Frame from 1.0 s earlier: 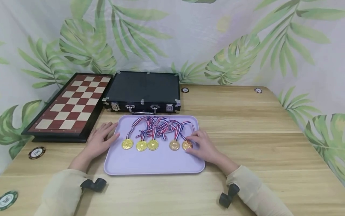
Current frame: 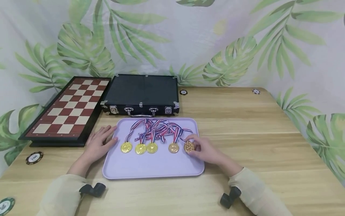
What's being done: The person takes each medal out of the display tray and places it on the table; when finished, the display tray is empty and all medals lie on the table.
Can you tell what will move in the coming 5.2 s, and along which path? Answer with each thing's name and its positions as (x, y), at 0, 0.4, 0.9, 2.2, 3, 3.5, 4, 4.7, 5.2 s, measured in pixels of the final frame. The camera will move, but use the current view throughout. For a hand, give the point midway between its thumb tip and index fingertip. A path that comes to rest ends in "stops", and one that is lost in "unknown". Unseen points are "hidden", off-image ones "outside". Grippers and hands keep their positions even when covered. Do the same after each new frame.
bronze medal with striped ribbon: (189, 146) (208, 126) (229, 88) (221, 91) (223, 120) (219, 131) (215, 133) stops
bronze medal with striped ribbon: (174, 148) (174, 148) (174, 148) (174, 148) (174, 148) (174, 148) (174, 148) (193, 145) (193, 145)
right hand: (180, 146) (199, 125) (219, 87) (213, 88) (215, 118) (211, 129) (207, 130) (183, 145) (183, 145)

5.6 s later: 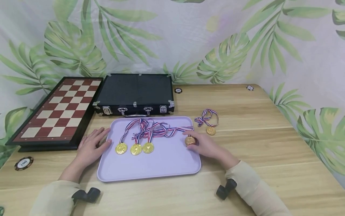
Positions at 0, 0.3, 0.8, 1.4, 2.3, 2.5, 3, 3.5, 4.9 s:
bronze medal with striped ribbon: (190, 141) (194, 135) (223, 103) (253, 81) (233, 80) (229, 101) (223, 127) (222, 130) (222, 131)
gold medal with striped ribbon: (148, 148) (148, 148) (148, 148) (148, 148) (148, 148) (148, 148) (148, 148) (148, 148) (158, 147)
right hand: (179, 140) (185, 134) (215, 103) (245, 79) (226, 79) (221, 98) (215, 124) (214, 128) (152, 147)

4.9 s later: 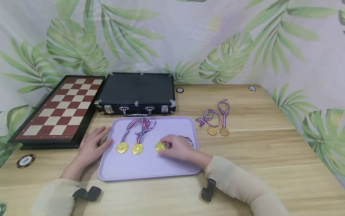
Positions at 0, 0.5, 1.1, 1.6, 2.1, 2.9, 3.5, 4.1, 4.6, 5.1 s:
gold medal with striped ribbon: (160, 147) (166, 145) (188, 130) (222, 106) (244, 84) (247, 88) (238, 119) (237, 130) stops
right hand: (153, 147) (157, 145) (180, 130) (214, 106) (235, 83) (238, 86) (229, 117) (229, 128) (228, 128) (194, 115)

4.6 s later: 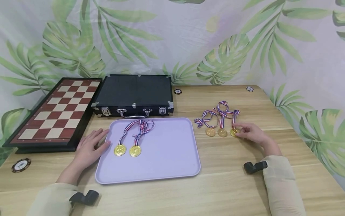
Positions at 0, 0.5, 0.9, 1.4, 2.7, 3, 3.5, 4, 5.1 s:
gold medal with striped ribbon: (135, 151) (135, 151) (135, 151) (135, 151) (162, 130) (185, 122) (227, 106) (260, 84) (253, 109)
right hand: (226, 129) (191, 116) (138, 142) (127, 149) (155, 129) (179, 119) (221, 105) (253, 84) (245, 107)

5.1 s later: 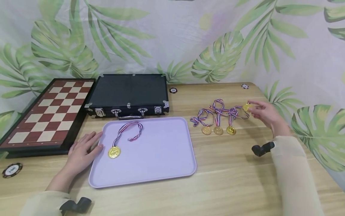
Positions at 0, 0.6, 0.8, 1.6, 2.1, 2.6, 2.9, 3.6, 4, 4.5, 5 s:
gold medal with striped ribbon: (248, 107) (244, 129) stops
gold medal with striped ribbon: (114, 152) (114, 152) (114, 152) (114, 152) (114, 152) (114, 153) (112, 153) (117, 153) (137, 138) (213, 109) (286, 96)
right hand: (240, 105) (236, 126) (236, 127) (190, 107) (112, 140) (108, 152) (108, 152) (110, 152) (131, 136) (205, 109) (278, 94)

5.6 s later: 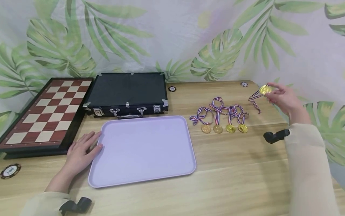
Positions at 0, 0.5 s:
gold medal with striped ribbon: (266, 90) (257, 124)
right hand: (257, 90) (248, 121)

